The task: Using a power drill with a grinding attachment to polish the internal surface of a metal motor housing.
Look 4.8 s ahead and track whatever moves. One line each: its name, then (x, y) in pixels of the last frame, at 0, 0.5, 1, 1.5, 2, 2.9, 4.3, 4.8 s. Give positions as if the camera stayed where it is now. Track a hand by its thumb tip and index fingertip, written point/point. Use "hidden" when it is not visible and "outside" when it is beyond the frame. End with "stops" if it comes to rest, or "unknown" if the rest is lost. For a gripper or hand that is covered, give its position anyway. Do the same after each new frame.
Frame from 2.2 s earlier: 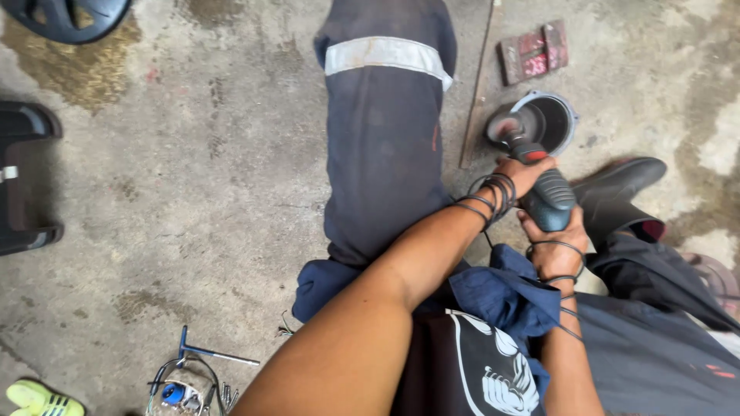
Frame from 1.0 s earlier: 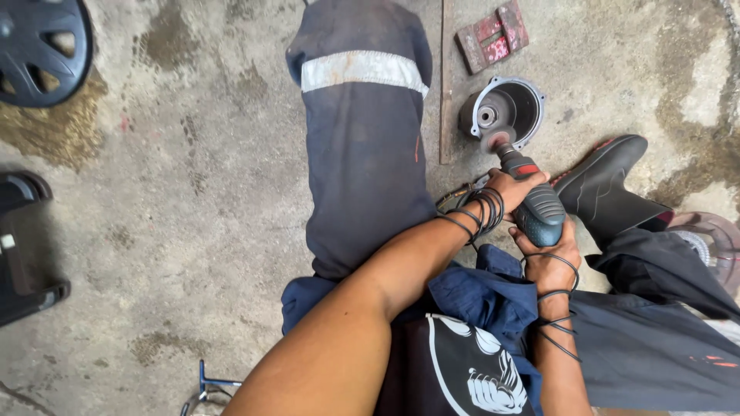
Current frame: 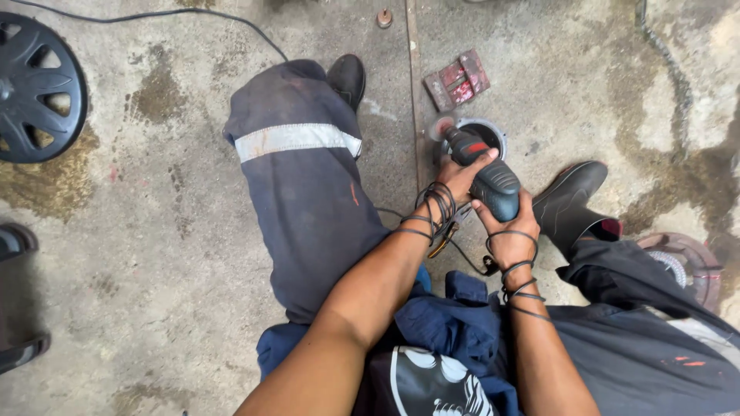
dark teal power drill with round grinding attachment: (481, 168) (494, 165) (489, 168) (498, 188) (520, 236) (500, 220) (493, 197) (486, 193)
left hand: (502, 155)/(465, 162) (510, 155)/(476, 154) (508, 163)/(475, 157) (517, 188)/(478, 171) (546, 233)/(511, 221) (523, 218)/(492, 209) (510, 190)/(484, 184) (506, 184)/(479, 177)
right hand: (474, 200)/(510, 184) (478, 193)/(519, 184) (476, 202)/(509, 195) (481, 221)/(509, 221) (473, 273)/(494, 286) (467, 261)/(503, 261) (461, 240)/(497, 237) (457, 235)/(491, 231)

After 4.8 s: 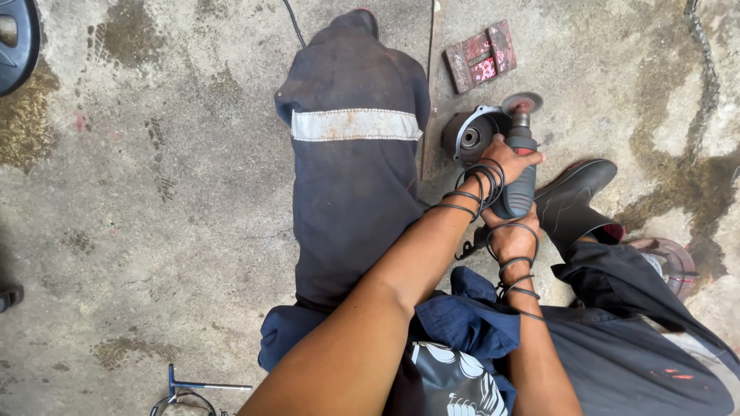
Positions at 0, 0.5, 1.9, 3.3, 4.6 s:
dark teal power drill with round grinding attachment: (518, 164) (514, 160) (511, 161) (527, 204) (516, 197)
left hand: (543, 157)/(509, 146) (540, 154)/(504, 144) (532, 150)/(495, 140) (550, 203)/(516, 187) (540, 187)/(519, 188)
right hand: (484, 208)/(518, 205) (481, 206)/(515, 200) (480, 206)/(516, 198) (490, 245)/(522, 242) (482, 233)/(541, 221)

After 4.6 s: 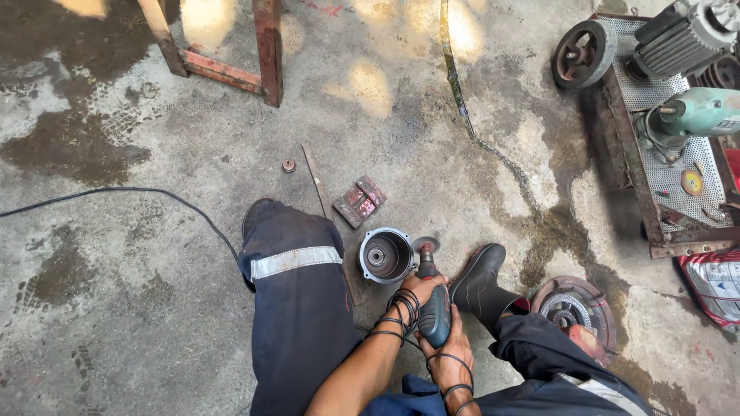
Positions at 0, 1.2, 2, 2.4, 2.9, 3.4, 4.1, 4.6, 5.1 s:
dark teal power drill with round grinding attachment: (431, 295) (435, 286) (442, 283) (450, 277) (446, 277) (446, 280) (440, 285) (435, 285) (434, 284)
left hand: (444, 280)/(432, 285) (451, 276)/(426, 275) (450, 265)/(428, 272) (449, 265)/(425, 270) (447, 264)/(418, 268) (452, 272)/(422, 272) (454, 281)/(422, 278) (448, 281)/(416, 278) (448, 280)/(416, 276)
right hand: (417, 337)/(458, 307) (423, 327)/(455, 301) (435, 310)/(466, 285) (453, 307)/(478, 295) (448, 308)/(473, 302) (447, 311)/(474, 301) (432, 323)/(462, 312) (427, 324)/(456, 317) (422, 322)/(453, 314)

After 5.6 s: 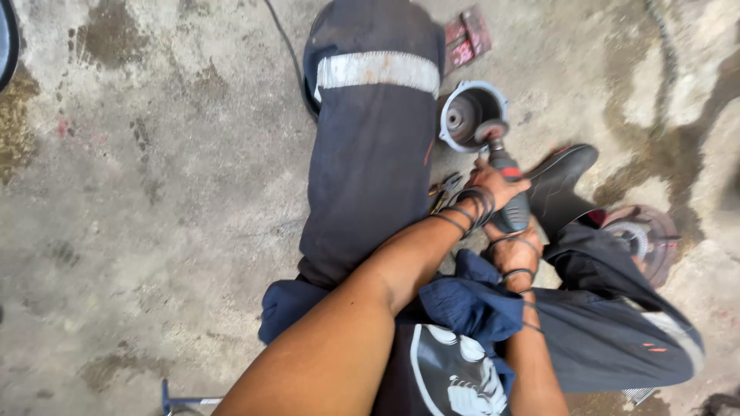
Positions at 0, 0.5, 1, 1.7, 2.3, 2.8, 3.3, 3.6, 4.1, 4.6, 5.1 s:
dark teal power drill with round grinding attachment: (506, 183) (494, 194) (499, 199) (504, 192) (508, 189) (513, 180) (510, 167) (510, 154) (500, 153) (494, 147) (509, 141)
left hand: (531, 182)/(487, 169) (503, 179)/(466, 177) (511, 182)/(472, 180) (524, 175)/(472, 176) (525, 172)/(480, 175) (535, 169)/(491, 173) (527, 152)/(485, 168) (519, 132)/(484, 151) (502, 129)/(491, 175) (502, 135)/(490, 162) (514, 126)/(503, 150)
right hand: (485, 223)/(519, 219) (480, 231)/(515, 222) (482, 233)/(520, 221) (486, 221)/(521, 215) (494, 217)/(526, 214) (503, 209)/(526, 215) (501, 199)/(529, 202) (503, 180)/(531, 181) (494, 181)/(526, 169) (493, 169)/(517, 163) (507, 160)/(528, 152)

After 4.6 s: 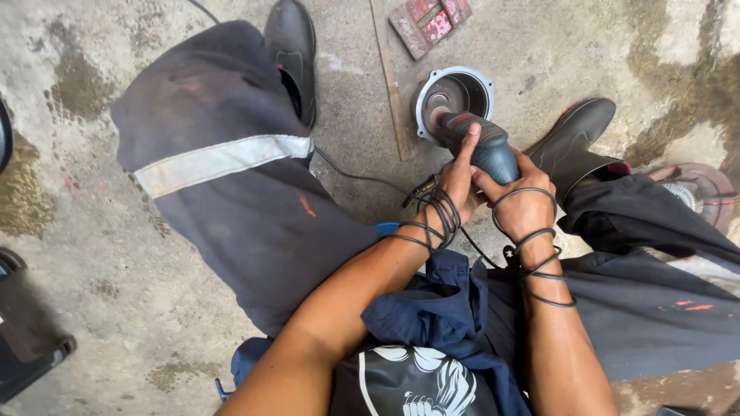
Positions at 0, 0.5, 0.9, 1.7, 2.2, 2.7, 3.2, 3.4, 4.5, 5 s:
dark teal power drill with round grinding attachment: (475, 142) (490, 134) (490, 130) (479, 125) (496, 130) (496, 132) (494, 132) (512, 120) (507, 144) (494, 145)
left hand: (477, 130)/(479, 155) (489, 118)/(491, 141) (491, 114)/(488, 137) (502, 141)/(486, 159) (532, 148)/(520, 155) (534, 152)/(536, 173) (540, 149)/(522, 171) (546, 151)/(544, 175) (534, 166)/(543, 177) (528, 172)/(527, 193)
right hand: (472, 171)/(507, 155) (486, 160)/(517, 142) (481, 158)/(515, 144) (492, 141)/(501, 129) (521, 151)/(527, 137) (497, 156)/(538, 148) (506, 153)/(536, 155) (511, 145)/(553, 137) (529, 165)/(534, 161) (495, 172)/(531, 150)

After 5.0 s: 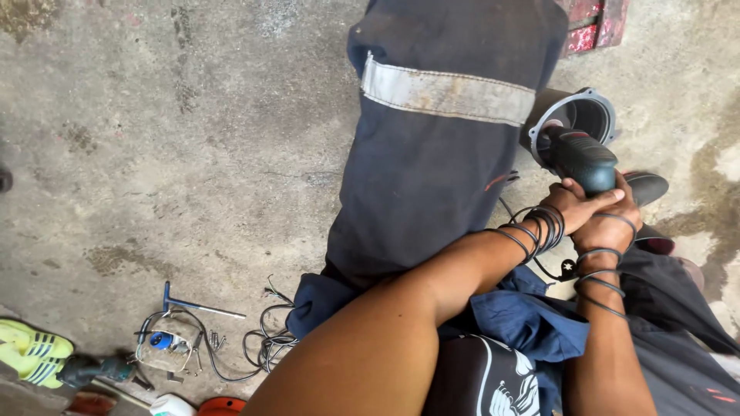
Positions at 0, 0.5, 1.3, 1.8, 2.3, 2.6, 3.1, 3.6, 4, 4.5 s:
dark teal power drill with round grinding attachment: (580, 157) (573, 151) (582, 150) (579, 153) (598, 168) (575, 173) (608, 172) (631, 179) (643, 191) (628, 178)
left hand: (617, 197)/(588, 214) (626, 177)/(564, 187) (622, 177)/(588, 192) (623, 176)/(565, 185) (640, 204)/(612, 222) (618, 209)/(581, 221) (661, 219)/(609, 228) (680, 223)/(622, 240) (704, 225)/(651, 247) (688, 228)/(600, 210)
right hand: (566, 184)/(609, 176) (565, 170)/(604, 161) (576, 167)/(606, 167) (576, 172)/(602, 166) (593, 192)/(635, 184) (569, 198)/(605, 186) (604, 201)/(642, 188) (614, 200)/(664, 198) (631, 211)/(686, 203) (629, 209)/(661, 203)

